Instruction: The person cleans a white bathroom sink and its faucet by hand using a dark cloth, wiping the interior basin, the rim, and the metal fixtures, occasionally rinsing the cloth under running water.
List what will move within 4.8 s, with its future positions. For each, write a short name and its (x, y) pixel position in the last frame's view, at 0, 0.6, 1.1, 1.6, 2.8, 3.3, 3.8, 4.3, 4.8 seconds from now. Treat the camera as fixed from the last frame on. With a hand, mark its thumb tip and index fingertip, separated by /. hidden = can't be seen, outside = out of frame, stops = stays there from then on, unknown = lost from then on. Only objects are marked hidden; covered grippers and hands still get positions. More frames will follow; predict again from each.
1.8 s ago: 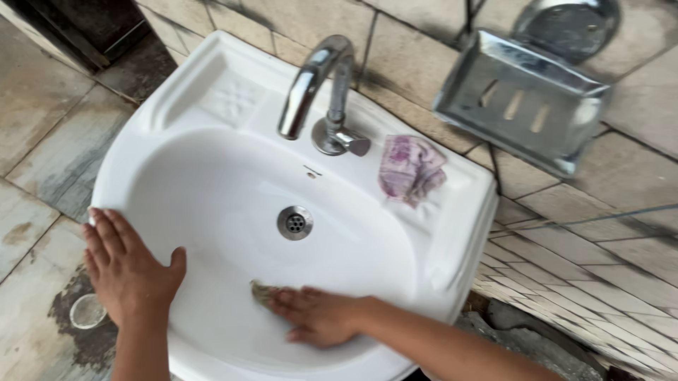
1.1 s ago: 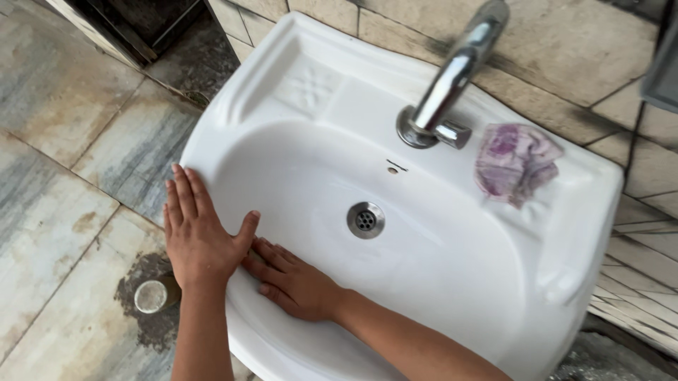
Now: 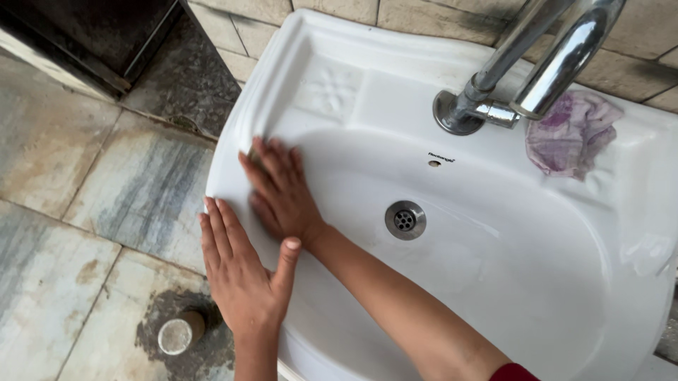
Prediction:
dark grey and beige cloth: hidden hidden hidden (219, 225) hidden hidden hidden (520, 249) (502, 240)
left hand: (299, 237)/(216, 205) (286, 237)/(190, 208) (282, 235)/(185, 205) (263, 247)/(165, 212) (279, 226)/(207, 201) (274, 234)/(201, 207) (275, 254)/(209, 216) (275, 273)/(211, 236) (269, 269)/(205, 233)
right hand: (250, 192)/(242, 153) (227, 132)/(234, 126) (255, 56)/(254, 48) (231, 288)/(209, 244) (395, 226)/(379, 194) outside/(456, 337) (456, 347)/(447, 297) (525, 304)/(509, 257) (377, 377)/(373, 331)

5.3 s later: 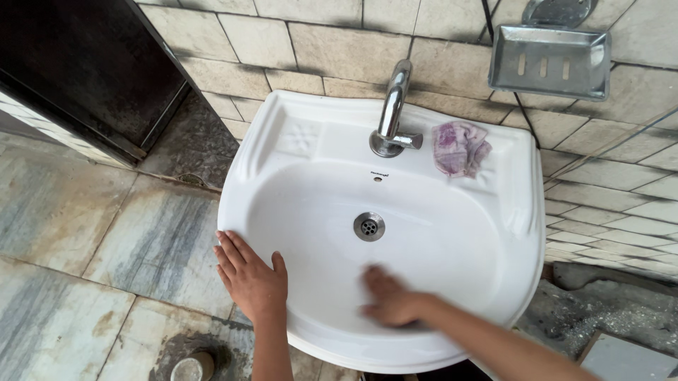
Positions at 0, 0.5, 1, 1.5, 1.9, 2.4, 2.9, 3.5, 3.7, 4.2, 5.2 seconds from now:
dark grey and beige cloth: (425, 220) (414, 217) (333, 307) (386, 252) (380, 250) (384, 246) (398, 260) (315, 255) (320, 270) (300, 205) (296, 278)
left hand: (275, 254)/(227, 234) (273, 257)/(226, 233) (272, 260)/(224, 234) (315, 252)/(287, 214) (361, 246)/(363, 253) (372, 255)/(359, 234) (278, 250)/(280, 233) (296, 242)/(253, 219) (291, 238)/(246, 217) (295, 235)/(243, 215) (275, 242)/(248, 233)
right hand: (363, 309)/(365, 274) (412, 256)/(402, 223) (339, 321)/(325, 299) (391, 256)/(384, 238) (390, 243)/(383, 226) (398, 240)/(396, 229) (417, 306)/(399, 289) (297, 299)/(292, 269) (331, 303)/(315, 276) (268, 231)/(282, 199) (272, 324)/(263, 308)

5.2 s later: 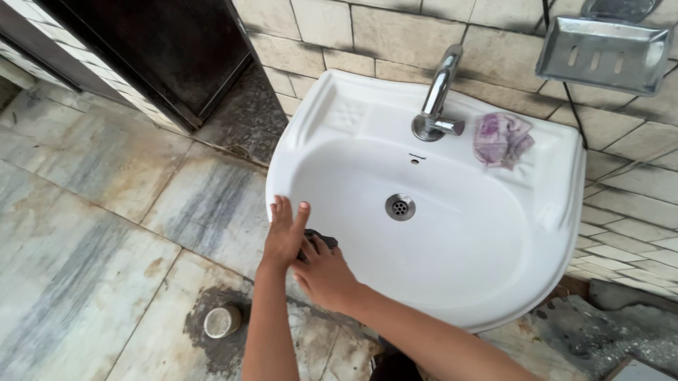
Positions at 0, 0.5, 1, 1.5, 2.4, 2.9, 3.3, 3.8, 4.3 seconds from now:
dark grey and beige cloth: (320, 241) (437, 286) (350, 278) (426, 312) (500, 285) (396, 287) (439, 241) (376, 260) (433, 231)
left hand: (305, 204)/(281, 196) (323, 215)/(278, 199) (325, 218)/(280, 199) (325, 219)/(280, 199) (315, 224)/(277, 200) (315, 222)/(277, 199) (311, 229)/(277, 197) stops
right hand: (295, 277)/(287, 263) (441, 305)/(446, 294) (356, 305)/(350, 272) (430, 321)/(419, 297) (516, 315)/(485, 279) (380, 285)/(380, 278) (437, 271)/(431, 237) (368, 279)/(366, 255) (421, 265)/(426, 228)

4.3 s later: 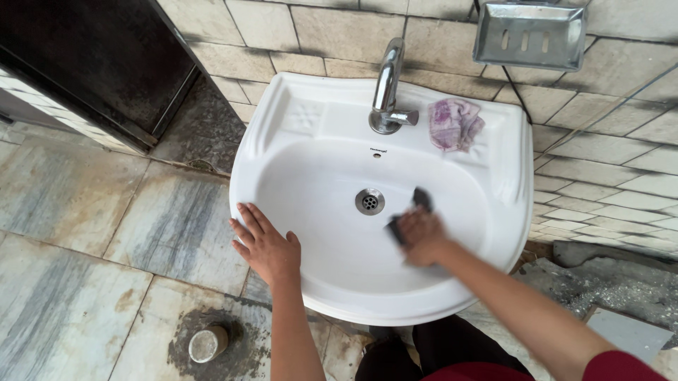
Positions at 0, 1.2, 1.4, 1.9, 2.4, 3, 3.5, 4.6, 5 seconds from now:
dark grey and beige cloth: (409, 218) (417, 213) (412, 210) (408, 210) (379, 237) (386, 238) (410, 222) (370, 258) (385, 232)
right hand: (402, 252)/(402, 217) (424, 237)/(413, 209) (415, 238)/(412, 209) (409, 240)/(408, 211) (373, 267)/(374, 238) (382, 270)/(379, 243) (409, 254)/(406, 225) (381, 281)/(367, 265) (377, 273)/(376, 240)

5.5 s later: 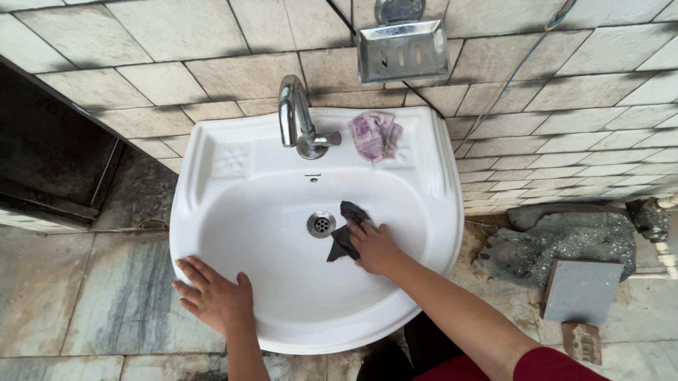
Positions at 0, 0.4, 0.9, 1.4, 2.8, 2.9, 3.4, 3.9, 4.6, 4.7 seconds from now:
dark grey and beige cloth: (347, 233) (291, 270) (323, 266) (298, 266) (248, 270) (276, 280) (233, 233) (215, 161) (227, 177) (259, 172)
left hand: (240, 277)/(186, 258) (236, 275)/(181, 255) (235, 270)/(178, 249) (228, 250)/(169, 227) (217, 228)/(166, 202) (218, 226)/(167, 202) (210, 213)/(169, 202) stops
right hand: (361, 264)/(356, 239) (290, 306)/(281, 283) (327, 289)/(315, 261) (285, 295)/(293, 259) (250, 294)/(245, 269) (284, 302)/(271, 283) (223, 265)/(227, 232) (213, 174)/(210, 145) (230, 191)/(223, 171) (259, 169)/(260, 156)

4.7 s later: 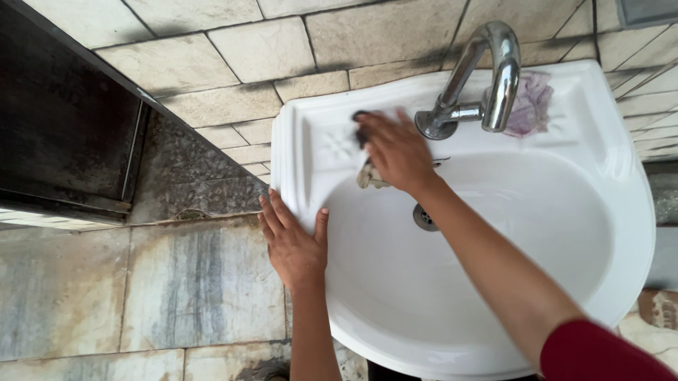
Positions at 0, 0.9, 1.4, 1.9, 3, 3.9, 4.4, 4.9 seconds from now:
dark grey and beige cloth: (368, 151) (312, 167) (358, 160) (385, 180) (348, 158) (353, 148) (315, 157) (281, 130)
left hand: (326, 207)/(269, 193) (325, 204)/(272, 190) (324, 202)/(270, 189) (322, 201)/(269, 187) (321, 200)/(267, 187) (320, 201)/(267, 186) (304, 200)/(268, 186) (300, 205)/(250, 192)
right hand: (370, 148)/(367, 132) (317, 185)/(309, 161) (359, 162)/(347, 145) (403, 167)/(393, 162) (334, 175)/(319, 146) (359, 171)/(344, 144) (311, 181)/(300, 154) (273, 154)/(273, 148)

